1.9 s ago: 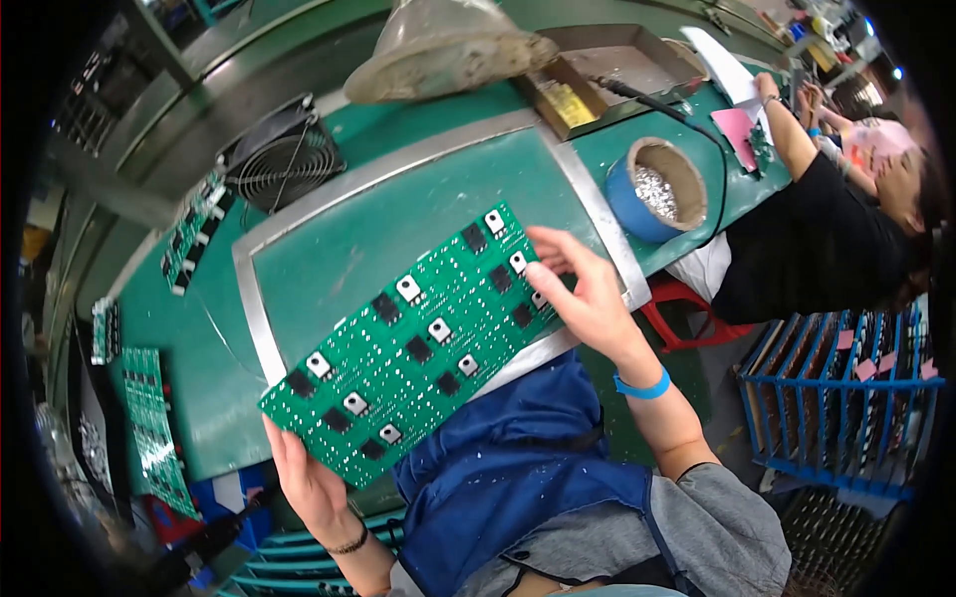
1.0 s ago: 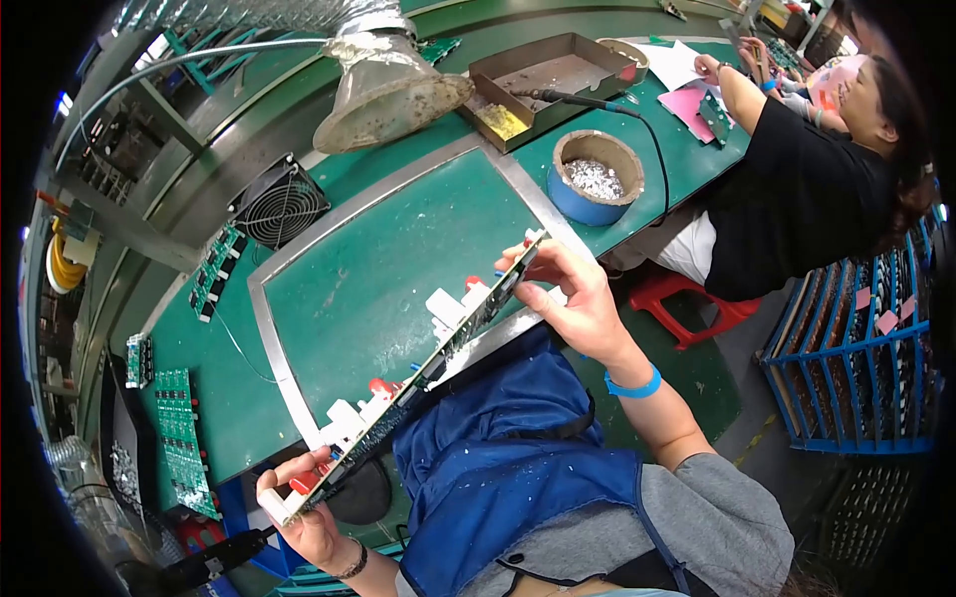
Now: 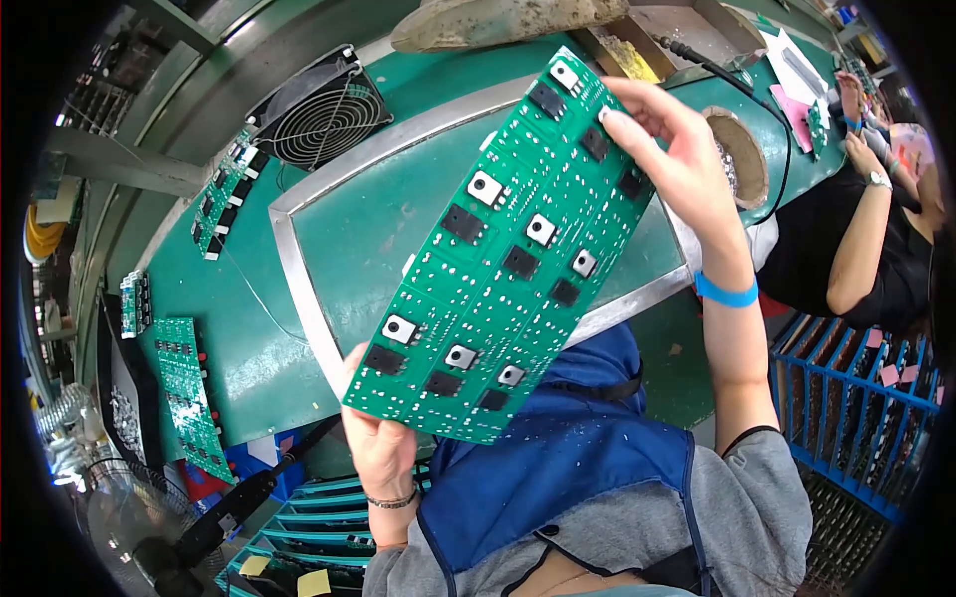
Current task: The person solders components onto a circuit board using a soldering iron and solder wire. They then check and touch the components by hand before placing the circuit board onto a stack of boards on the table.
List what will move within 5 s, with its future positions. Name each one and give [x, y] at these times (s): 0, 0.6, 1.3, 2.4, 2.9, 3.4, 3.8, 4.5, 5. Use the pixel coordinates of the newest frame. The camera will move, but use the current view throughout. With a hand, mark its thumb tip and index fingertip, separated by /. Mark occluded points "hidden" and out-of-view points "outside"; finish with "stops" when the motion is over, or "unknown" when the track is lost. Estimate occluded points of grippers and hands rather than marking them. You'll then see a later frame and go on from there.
large green circuit board with black and white transistors: [515, 254] [515, 284] [537, 282] [531, 289] [535, 286] [527, 281] [520, 278] [503, 270] [498, 274]
left hand: [390, 425]/[367, 349] [456, 471]/[435, 380] [499, 491]/[472, 393] [485, 456]/[468, 350] [498, 452]/[476, 346] [480, 440]/[463, 340] [463, 435]/[450, 345] [414, 422]/[427, 339] [412, 413]/[428, 333]
right hand: [604, 121]/[598, 90] [542, 111]/[533, 96] [564, 90]/[552, 74] [542, 119]/[539, 115] [538, 119]/[534, 116] [534, 119]/[530, 119] [534, 122]/[534, 122] [538, 126]/[540, 124] [540, 126]/[543, 121]

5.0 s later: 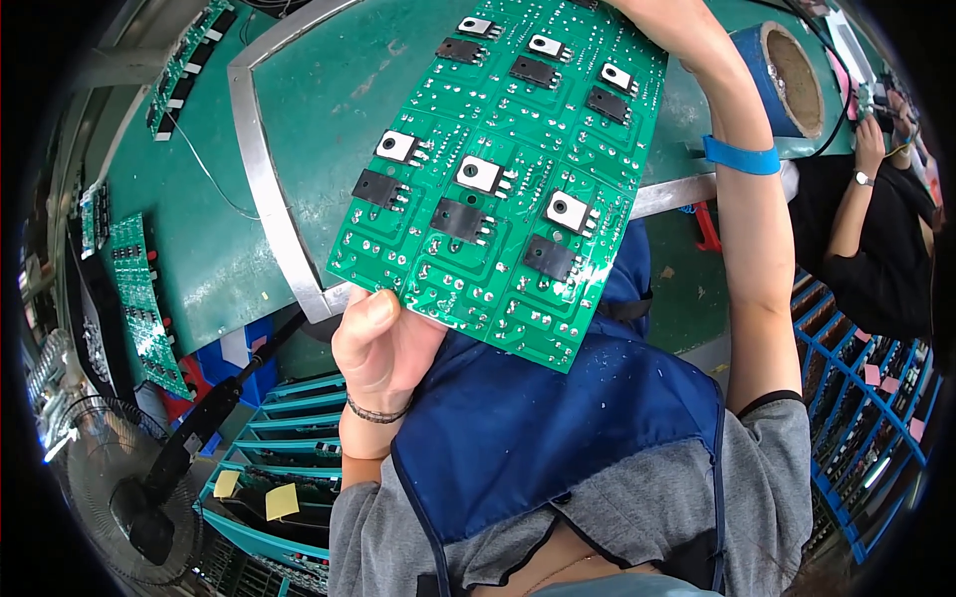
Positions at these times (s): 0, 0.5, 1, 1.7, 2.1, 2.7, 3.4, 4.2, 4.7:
large green circuit board with black and white transistors: [508, 127] [504, 125] [506, 121] [508, 125] [504, 126] [492, 132] [499, 127] [507, 122] [488, 137]
left hand: [374, 303]/[407, 197] [350, 316]/[394, 205] [356, 318]/[394, 206] [355, 343]/[377, 232] [332, 350]/[353, 246] unknown

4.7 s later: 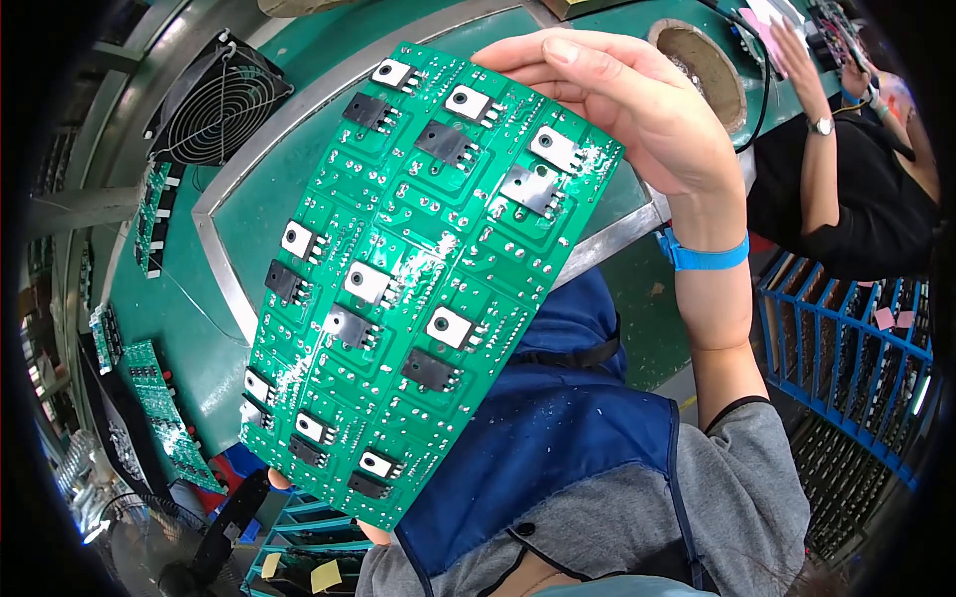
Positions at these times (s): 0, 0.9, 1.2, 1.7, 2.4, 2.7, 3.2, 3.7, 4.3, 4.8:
large green circuit board with black and white transistors: [384, 281] [377, 293] [382, 300] [387, 311] [395, 318] [398, 326] stops
right hand: [550, 36]/[485, 62] [571, 73]/[498, 82] [575, 77]/[496, 84] [571, 79]/[497, 86] [563, 106]/[501, 88] [505, 198]/[496, 149] [480, 209]/[466, 197] [474, 207]/[463, 202] [479, 198]/[465, 193] [478, 199]/[464, 194]

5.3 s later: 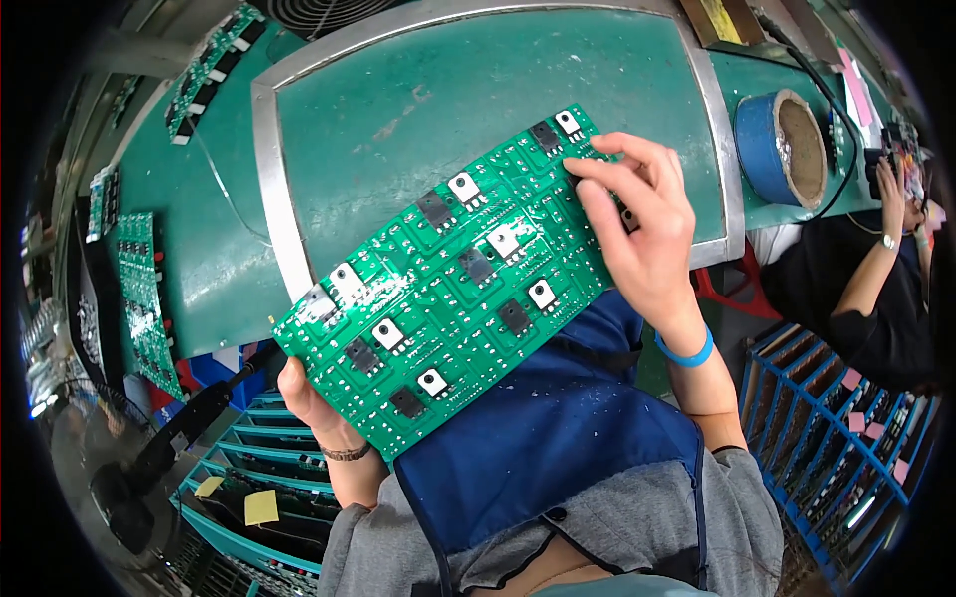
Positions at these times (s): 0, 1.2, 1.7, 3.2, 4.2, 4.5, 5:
large green circuit board with black and white transistors: [466, 275] [475, 283] [276, 295] [238, 294] [222, 284] stops
left hand: [276, 363]/[316, 294] [337, 351]/[361, 288] [203, 421]/[201, 358] [225, 398]/[219, 362] [203, 391]/[208, 350] [177, 407]/[190, 372] [150, 379]/[154, 360]
right hand: [591, 187]/[583, 167] [597, 182]/[599, 180] [661, 154]/[659, 173] unknown

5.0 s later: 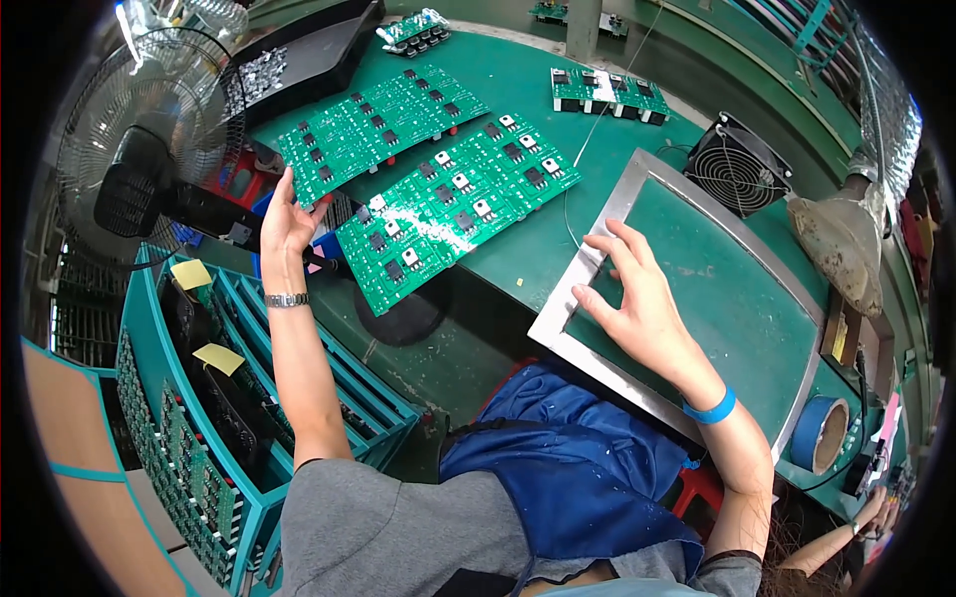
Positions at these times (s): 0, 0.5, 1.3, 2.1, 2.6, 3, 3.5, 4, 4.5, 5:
large green circuit board with black transistors: [376, 128] [377, 130] [411, 122] stops
small green circuit board with four transistor pairs: [609, 94] [609, 94] [608, 96] [685, 275] [709, 366] [710, 351] [718, 350] [720, 357] [712, 366] [712, 362]
left hand: [288, 170]/[305, 166] [303, 178]/[310, 181] [591, 116]/[597, 61] [613, 254]/[724, 223] [710, 320]/[758, 366] [696, 338]/[751, 330] [683, 382]/[697, 335] [694, 375]/[689, 332] [694, 367]/[698, 357] [705, 405]/[699, 352]
right hand: [582, 292]/[595, 240] [609, 306]/[618, 270] [656, 393]/[666, 397] [721, 398]/[728, 369] [731, 421]/[736, 411] [725, 420]/[735, 407] [732, 411]/[742, 388] [737, 414]/[744, 384] [759, 411]/[750, 379] [759, 411]/[750, 379]

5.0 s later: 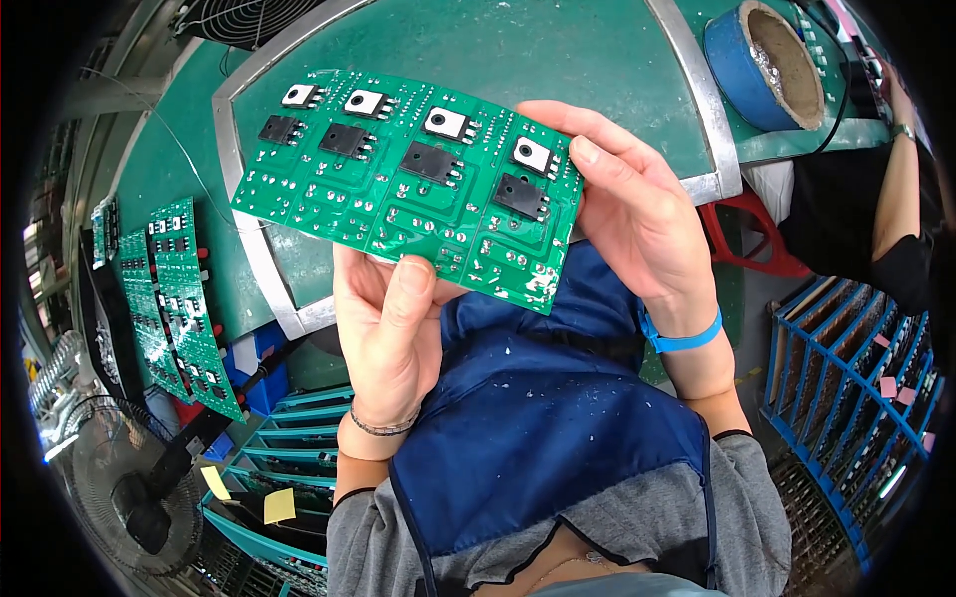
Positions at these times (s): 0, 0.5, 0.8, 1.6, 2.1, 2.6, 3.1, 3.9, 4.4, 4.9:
small green circuit board with four transistor pairs: [406, 175] [402, 186] [406, 190] [401, 195] [399, 193] [400, 195] [408, 200] [415, 207] [410, 207] [407, 224]
left hand: [411, 265]/[383, 184] [409, 285]/[386, 197] [420, 290]/[387, 197] [442, 298]/[395, 202] [456, 300]/[397, 206] [439, 293]/[398, 199] [418, 298]/[400, 197] [388, 290]/[396, 200] [420, 312]/[399, 208] [471, 393]/[412, 239]

